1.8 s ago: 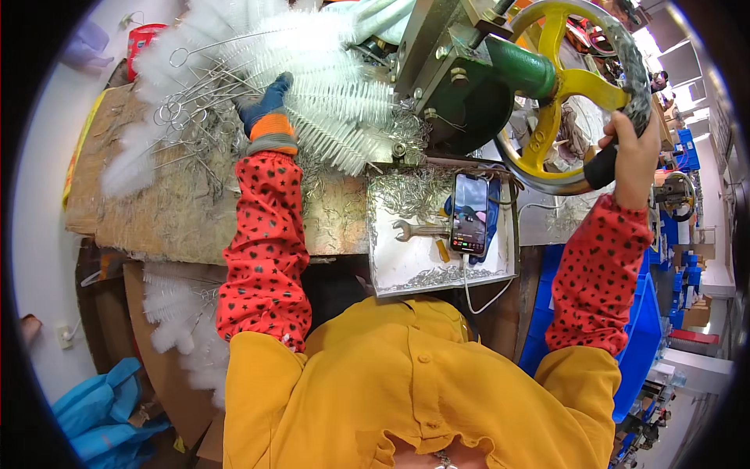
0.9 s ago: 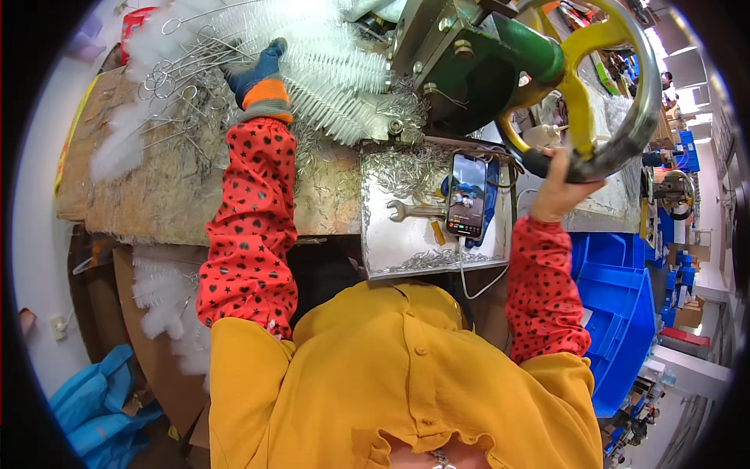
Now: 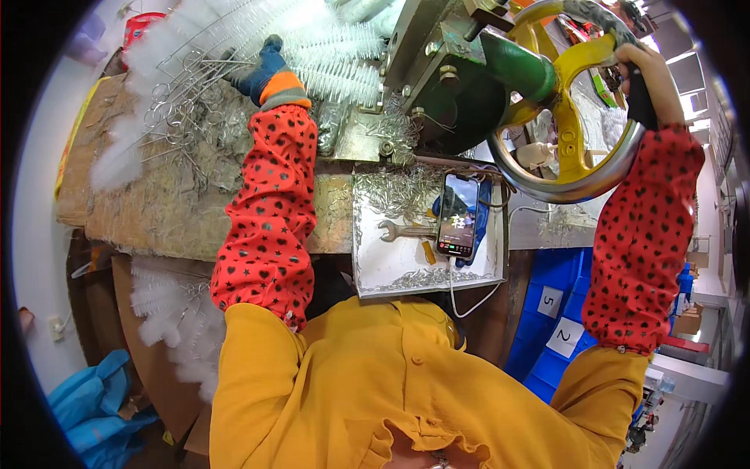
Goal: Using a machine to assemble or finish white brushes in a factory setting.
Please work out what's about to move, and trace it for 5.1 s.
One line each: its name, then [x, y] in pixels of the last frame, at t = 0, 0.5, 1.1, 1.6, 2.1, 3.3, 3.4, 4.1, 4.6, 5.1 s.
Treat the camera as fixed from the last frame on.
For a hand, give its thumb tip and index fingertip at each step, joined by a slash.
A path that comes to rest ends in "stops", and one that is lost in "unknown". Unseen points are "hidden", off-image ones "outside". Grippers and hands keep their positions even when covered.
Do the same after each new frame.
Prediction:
yellow-spoked machine handwheel: [567, 94] [568, 92] [565, 90] [542, 77] stops
bunch of white bottle brushes: [314, 54] [317, 48] [308, 56] [291, 79] [272, 112] [207, 248] [169, 334] [215, 321] [206, 332] [181, 345]
single white bottle brush: hidden hidden hidden hidden hidden hidden hidden [269, 240] [178, 227] hidden
left hand: [301, 47]/[263, 56] [302, 46]/[268, 52] [289, 50]/[259, 56] [269, 89]/[272, 93] [265, 114]/[275, 106] [191, 211]/[171, 170] [108, 277]/[109, 242] [196, 316]/[200, 324] [216, 322]/[192, 334] [193, 362]/[182, 361]
right hand: [618, 53]/[620, 61] [574, 162]/[602, 157] [577, 161]/[606, 156] [315, 72]/[278, 40] [253, 89]/[255, 85] [137, 288]/[88, 246] [129, 384]/[62, 233] [296, 229]/[257, 235] [195, 236]/[174, 252] [181, 202]/[162, 155]

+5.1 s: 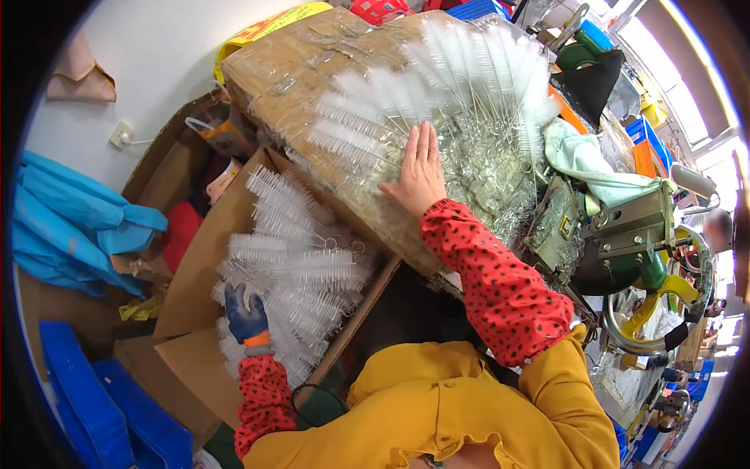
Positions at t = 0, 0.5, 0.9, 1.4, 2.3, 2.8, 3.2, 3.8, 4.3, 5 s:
bunch of white bottle brushes: [287, 281] [292, 256] [292, 256] [292, 256] hidden hidden hidden hidden hidden hidden
bunch of white bottle brushes: [369, 117] [392, 113] [374, 85] [500, 111] [541, 121] [558, 94] [524, 85] [529, 152] [510, 143] [481, 141]
left hand: [252, 296]/[240, 286] [297, 270]/[292, 256] [333, 263]/[333, 249] [384, 163]/[386, 123] [489, 119]/[496, 121] [464, 132]/[483, 125] [458, 130]/[475, 120] [431, 140]/[458, 111] [439, 184]/[452, 149] [524, 135]/[523, 74]
right hand: [390, 176]/[416, 130] [444, 128]/[449, 122] [432, 127]/[435, 122] [458, 162]/[452, 159] [533, 172]/[535, 177] [538, 132]/[551, 133] [505, 126]/[520, 130] [477, 164]/[481, 155] [468, 199]/[468, 194] [582, 252]/[564, 192]

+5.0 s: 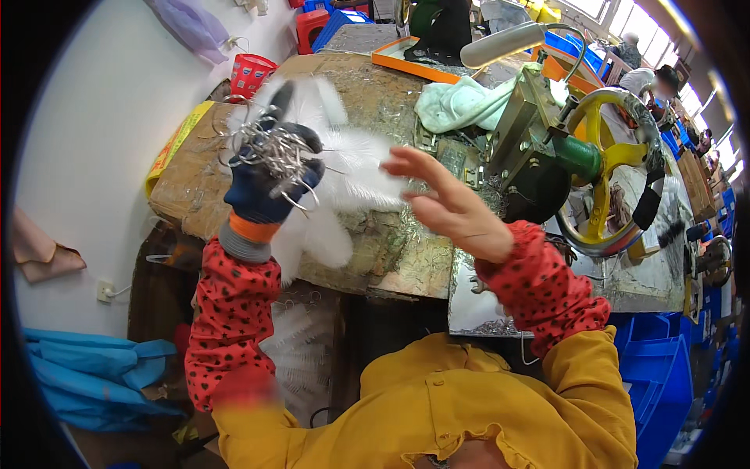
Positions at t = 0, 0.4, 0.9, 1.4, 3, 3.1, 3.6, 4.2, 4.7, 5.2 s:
bunch of white bottle brushes: [307, 176] [324, 189] [342, 230] [318, 232] [355, 243] [352, 247] [346, 246] [353, 251] [357, 248] [376, 239]
left hand: [301, 160]/[289, 108] [317, 137]/[330, 122] [323, 179]/[334, 148] [252, 165]/[256, 160] [302, 191]/[310, 185] [290, 198]/[301, 193] [278, 212]/[292, 201] [300, 214]/[314, 208] [279, 226]/[296, 219] [332, 186]/[349, 185]
right hand: [416, 214]/[396, 165] [364, 202]/[384, 127] [287, 177]/[304, 146] [402, 139]/[410, 131] [415, 196]/[398, 167] [392, 192]/[379, 177] [473, 213]/[466, 185] [380, 207]/[371, 198] [429, 208]/[420, 193] [405, 248]/[410, 182]

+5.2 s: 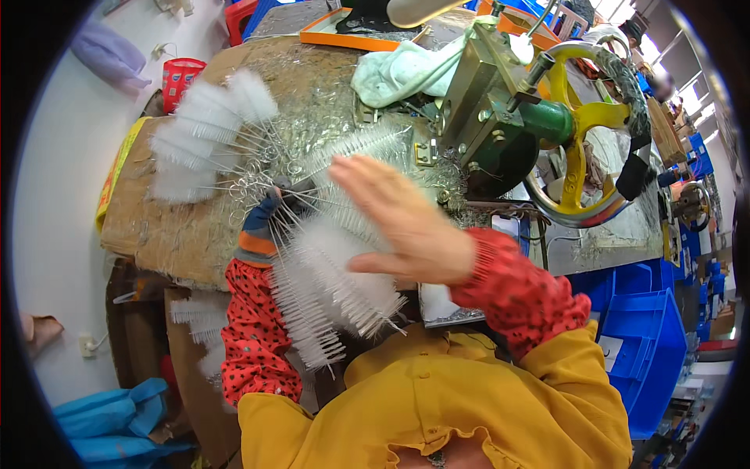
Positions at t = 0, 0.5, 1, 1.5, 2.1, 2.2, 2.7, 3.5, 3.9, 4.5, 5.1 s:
bunch of white bottle brushes: [328, 240] [324, 240] [339, 230] [348, 207] [350, 206] [351, 205] [350, 205] [355, 197] [356, 197] [349, 185] [353, 191]
left hand: [269, 191]/[287, 186] [274, 188]/[290, 192] [283, 168]/[298, 175] [306, 140]/[323, 153] [310, 135]/[320, 143] [309, 133]/[321, 141] [308, 134]/[321, 144] [294, 131]/[315, 135] [294, 132]/[309, 137] [280, 135]/[301, 137] [282, 135]/[299, 133]
right hand: [356, 260]/[349, 180] [348, 257]/[338, 194] [595, 190]/[636, 194] [620, 85]/[625, 95] [602, 195]/[626, 184] [607, 199]/[633, 189] [624, 80]/[625, 84] [637, 131]/[640, 133] [632, 83]/[637, 94] [635, 148]/[636, 145] [615, 168]/[636, 160]

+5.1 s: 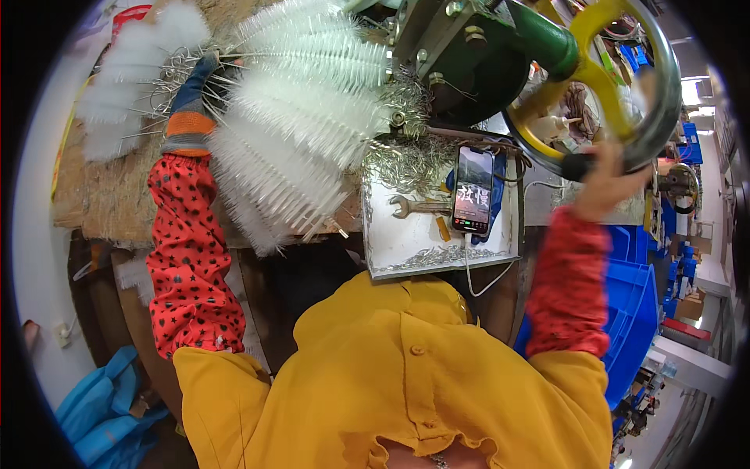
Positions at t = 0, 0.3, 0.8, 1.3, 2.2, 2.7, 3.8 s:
yellow-spoked machine handwheel: [591, 73] [591, 72] [589, 70] [585, 71] [585, 57] [585, 51] [587, 71]
bunch of white bottle brushes: [293, 115] [291, 116] [296, 104] [304, 113] [290, 102] [290, 96] [314, 88]
left hand: [210, 61]/[231, 57] [215, 67]/[231, 60] [225, 57]/[228, 46] [238, 63]/[250, 61] [218, 71]/[210, 70] [218, 61]/[206, 67] [253, 34]/[250, 37]
right hand: [621, 112]/[646, 112] [621, 120]/[636, 116] [637, 32]/[640, 45] [585, 132]/[613, 138] [629, 108]/[639, 108] outside [639, 29]/[640, 39]

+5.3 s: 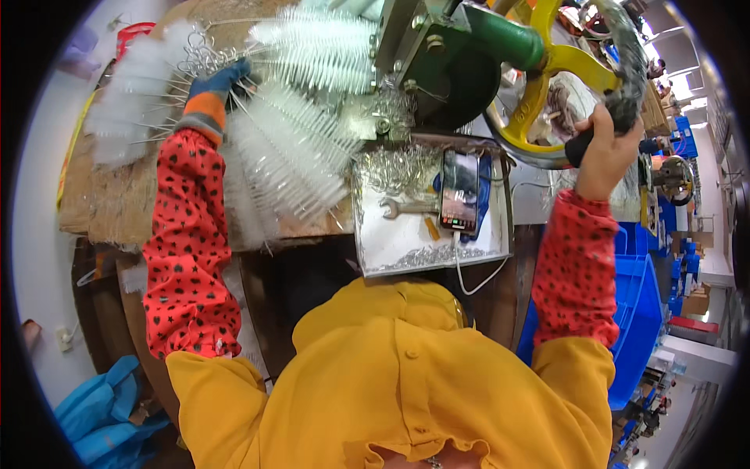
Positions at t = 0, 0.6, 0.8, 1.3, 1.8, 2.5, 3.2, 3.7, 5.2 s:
bunch of white bottle brushes: [293, 111] [292, 113] [294, 115] [308, 104] [318, 107] [291, 114] [304, 126] [298, 111] [306, 93]
left hand: [243, 62]/[244, 66] [223, 81]/[237, 80] [220, 86]/[230, 83] [236, 69]/[244, 64] [243, 63]/[255, 58] [219, 93]/[239, 69] [252, 105]/[262, 87] [241, 95]/[243, 89] [254, 64]/[235, 78]
right hand: [597, 106]/[609, 104] [553, 131]/[584, 133] [586, 120]/[601, 115] [597, 8]/[604, 21] [543, 131]/[574, 133] [605, 95]/[613, 98] [551, 136]/[580, 138] [591, 112]/[604, 112] outside/[603, 11]

